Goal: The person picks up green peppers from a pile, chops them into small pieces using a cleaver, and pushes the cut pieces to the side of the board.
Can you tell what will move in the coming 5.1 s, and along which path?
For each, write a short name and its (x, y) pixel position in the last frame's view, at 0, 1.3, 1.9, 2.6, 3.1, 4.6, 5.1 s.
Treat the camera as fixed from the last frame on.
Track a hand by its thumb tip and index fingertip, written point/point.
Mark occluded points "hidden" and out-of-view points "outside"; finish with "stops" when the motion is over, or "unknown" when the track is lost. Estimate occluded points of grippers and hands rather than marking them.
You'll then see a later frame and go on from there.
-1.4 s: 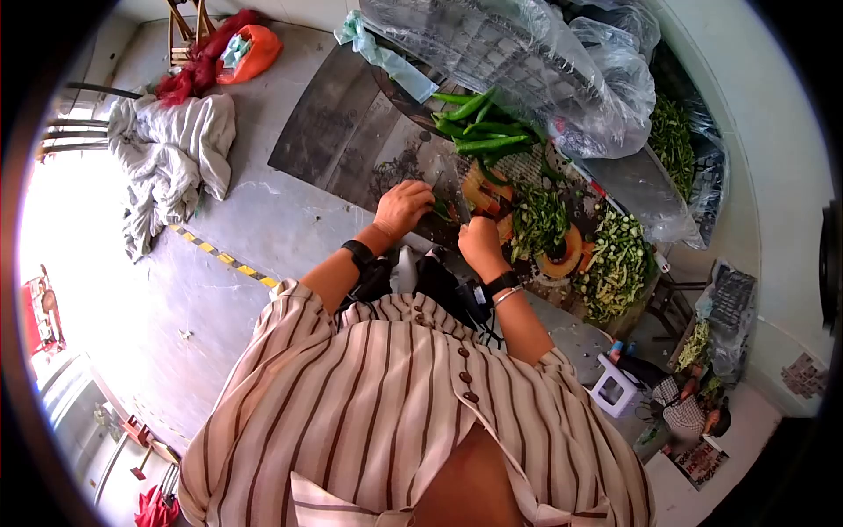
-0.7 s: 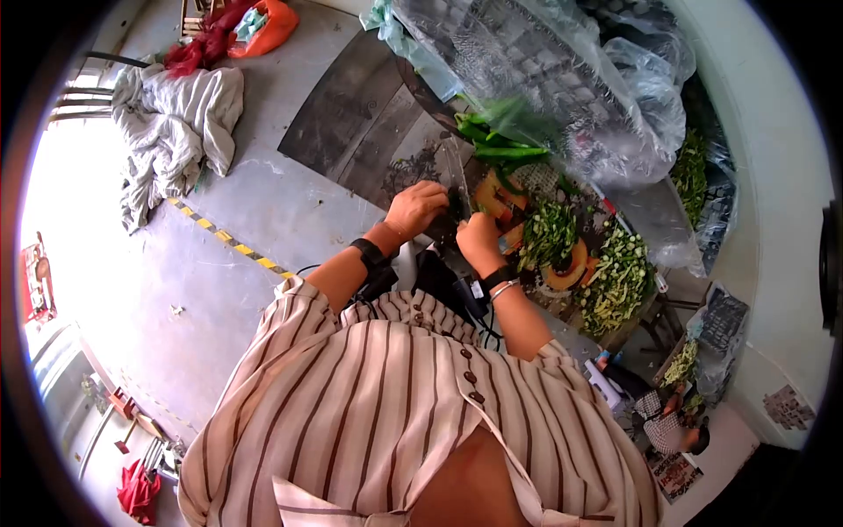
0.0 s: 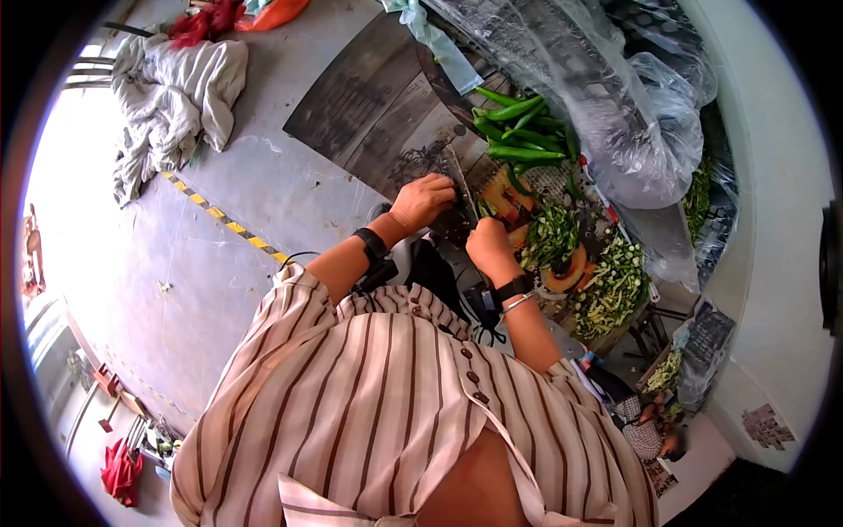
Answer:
steel cleaver: (461, 184) (458, 186) (450, 171) (448, 177) (455, 158) (435, 176) (430, 160)
green pepper: (458, 200) (455, 201) (447, 198) (446, 195) (444, 196) (435, 192) (431, 194)
left hand: (449, 203)/(451, 196) (442, 199)/(449, 193) (436, 190)/(437, 185) (437, 195)/(435, 190) (431, 193)/(438, 185) (423, 187)/(423, 183) (418, 189)/(422, 182)
right hand: (468, 232)/(476, 237) (468, 232)/(476, 237) (458, 214)/(464, 221) (458, 223)/(469, 229) (459, 201)/(466, 209) (452, 216)/(462, 219) (447, 202)/(454, 207)

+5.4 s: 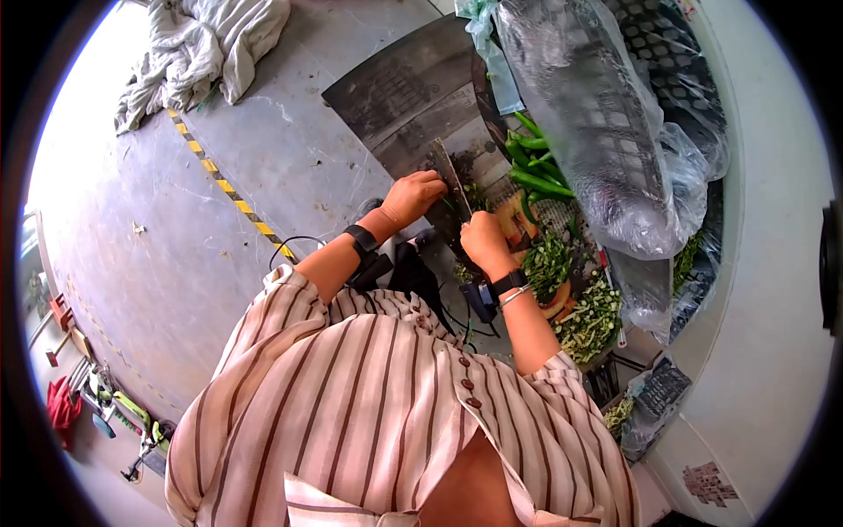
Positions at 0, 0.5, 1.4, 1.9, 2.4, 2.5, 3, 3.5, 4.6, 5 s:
steel cleaver: (453, 180) (454, 162) (499, 199) (500, 262) (506, 263) (522, 272) (568, 297) (569, 303) (564, 308) (557, 319)
green pepper: (452, 202) (447, 199) (464, 200) (484, 220) (513, 240) (531, 250) hidden hidden hidden hidden
left hand: (438, 193)/(442, 188) (439, 193)/(443, 188) (445, 201)/(457, 182) (460, 218)/(494, 191) (496, 239)/(523, 220) (520, 249)/(549, 233) (533, 259)/(555, 250) (506, 216)/(526, 206) (564, 228)/(580, 225) (573, 225)/(583, 223)
right hand: (463, 222)/(469, 228) (456, 205)/(462, 212) (481, 237)/(478, 252) (477, 285)/(470, 300) (485, 284)/(479, 303) (499, 290)/(491, 308) (543, 312)/(532, 324) (543, 311)/(533, 321) (538, 319)/(528, 328) (533, 328)/(524, 336)

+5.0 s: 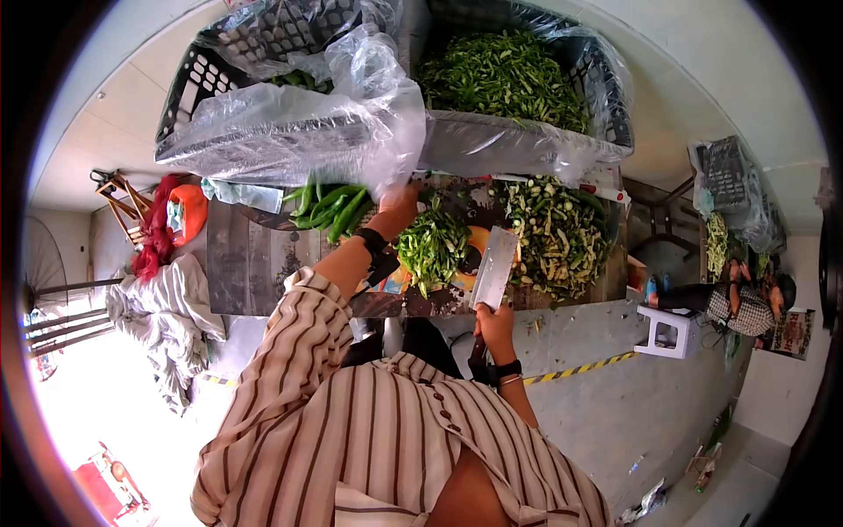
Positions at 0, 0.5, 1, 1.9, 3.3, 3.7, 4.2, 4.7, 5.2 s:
steel cleaver: (494, 269) (432, 253) (343, 278) (406, 252) (362, 272) (331, 277) (332, 271) (335, 290) (321, 280)
green pepper: (419, 192) (360, 276) (341, 287) (350, 273) (327, 285) (322, 288) (315, 287) (313, 291) (310, 293)
left hand: (415, 192)/(422, 179) (353, 282)/(355, 271) (333, 295)/(334, 287) (356, 276)/(351, 260) (322, 291)/(316, 279) (323, 289)/(317, 280) (309, 292)/(309, 286) (306, 302)/(307, 293) (306, 301)/(305, 295)
right hand: (479, 300)/(478, 314) (435, 290)/(443, 299) (363, 292)/(370, 291) (408, 292)/(420, 302) (379, 302)/(395, 309) (359, 299)/(365, 302) (353, 299)/(364, 301) (354, 314)/(370, 318) (337, 308)/(353, 311)

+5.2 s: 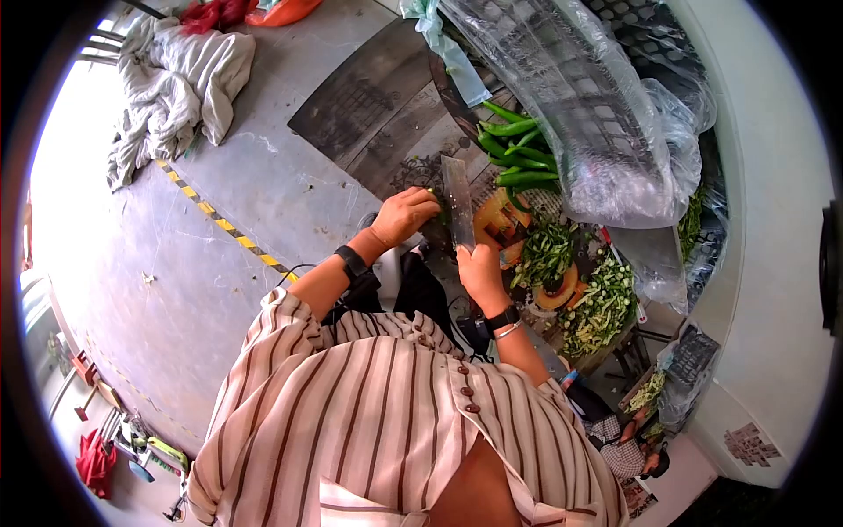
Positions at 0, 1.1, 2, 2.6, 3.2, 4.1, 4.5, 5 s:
steel cleaver: (458, 204) (442, 202) (483, 183) (505, 235) (505, 241) (501, 249) (495, 250) (489, 240)
green pepper: (441, 208) (436, 204) (436, 212) (446, 216) (448, 219) (446, 221) (451, 222) (467, 232)
left hand: (430, 212)/(437, 207) (429, 209)/(432, 208) (430, 217)/(435, 213) (450, 195)/(469, 182) (446, 204)/(454, 200) (440, 211)/(453, 208) (436, 219)/(452, 215) (459, 231)/(481, 220)
right hand: (457, 244)/(464, 257) (456, 242)/(462, 249) (472, 225)/(477, 238) (491, 270)/(485, 289) (487, 273)/(484, 290) (486, 280)/(479, 300) (480, 281)/(474, 299) (477, 274)/(476, 290)

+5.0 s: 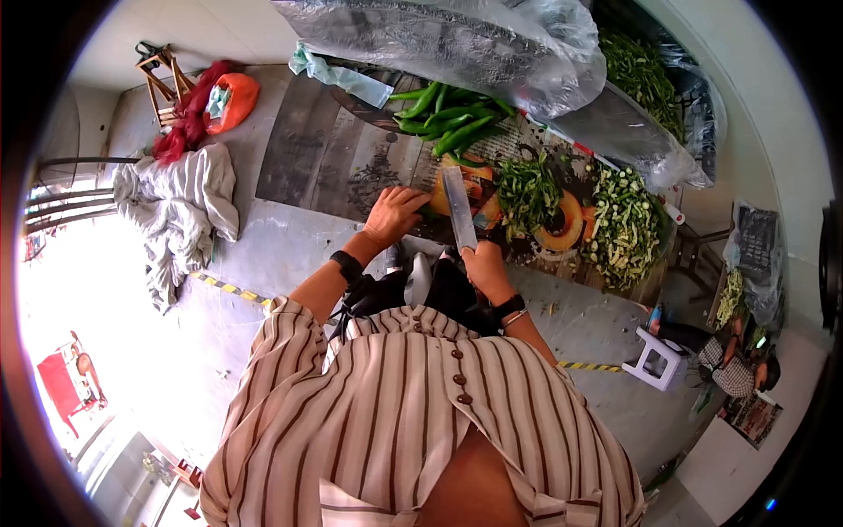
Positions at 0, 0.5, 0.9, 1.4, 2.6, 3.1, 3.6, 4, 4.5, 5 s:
steel cleaver: (458, 208) (436, 203) (422, 191) (425, 183) (416, 191) (415, 191) (410, 183) stops
left hand: (419, 212)/(430, 193) (411, 212)/(418, 204) (412, 212)/(418, 205) (412, 212)/(417, 205) (408, 211)/(412, 206) (404, 210)/(410, 204) (404, 212)/(409, 207) (404, 213)/(410, 209) (403, 213)/(409, 206) (400, 212)/(401, 204)
right hand: (462, 245)/(469, 260) (446, 231)/(455, 236) (446, 226)/(451, 230) (441, 219)/(450, 223) (437, 227)/(443, 231) (440, 226)/(447, 228) (431, 217)/(439, 221) stops

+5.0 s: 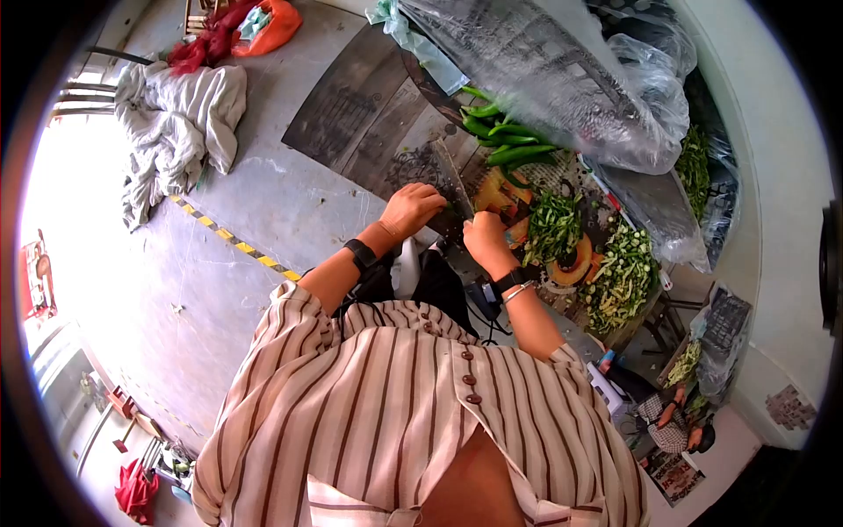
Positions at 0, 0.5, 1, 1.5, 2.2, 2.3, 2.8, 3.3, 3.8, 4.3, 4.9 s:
steel cleaver: (453, 179) (440, 182) (439, 178) (583, 249) (574, 292) (568, 286) (547, 280) (562, 302) (563, 308) (565, 303) (564, 298)
green pepper: (452, 208) (448, 208) (444, 211) (508, 224) hidden hidden hidden hidden hidden hidden hidden
left hand: (438, 207)/(442, 200) (436, 204)/(439, 200) (437, 206)/(440, 203) (501, 218)/(506, 216) (528, 252)/(536, 247) (529, 252)/(537, 246) (528, 248)/(534, 246) (566, 255)/(576, 252) (575, 250)/(581, 246) (571, 234)/(575, 233) (578, 230)/(583, 225)
right hand: (465, 221)/(472, 228) (460, 223)/(465, 225) (452, 221)/(457, 224) (555, 270)/(543, 288) (552, 309)/(542, 322) (548, 307)/(537, 319) (531, 308)/(521, 320) (539, 317)/(528, 327) (540, 321)/(530, 331) (545, 319)/(534, 328) (544, 314)/(535, 322)

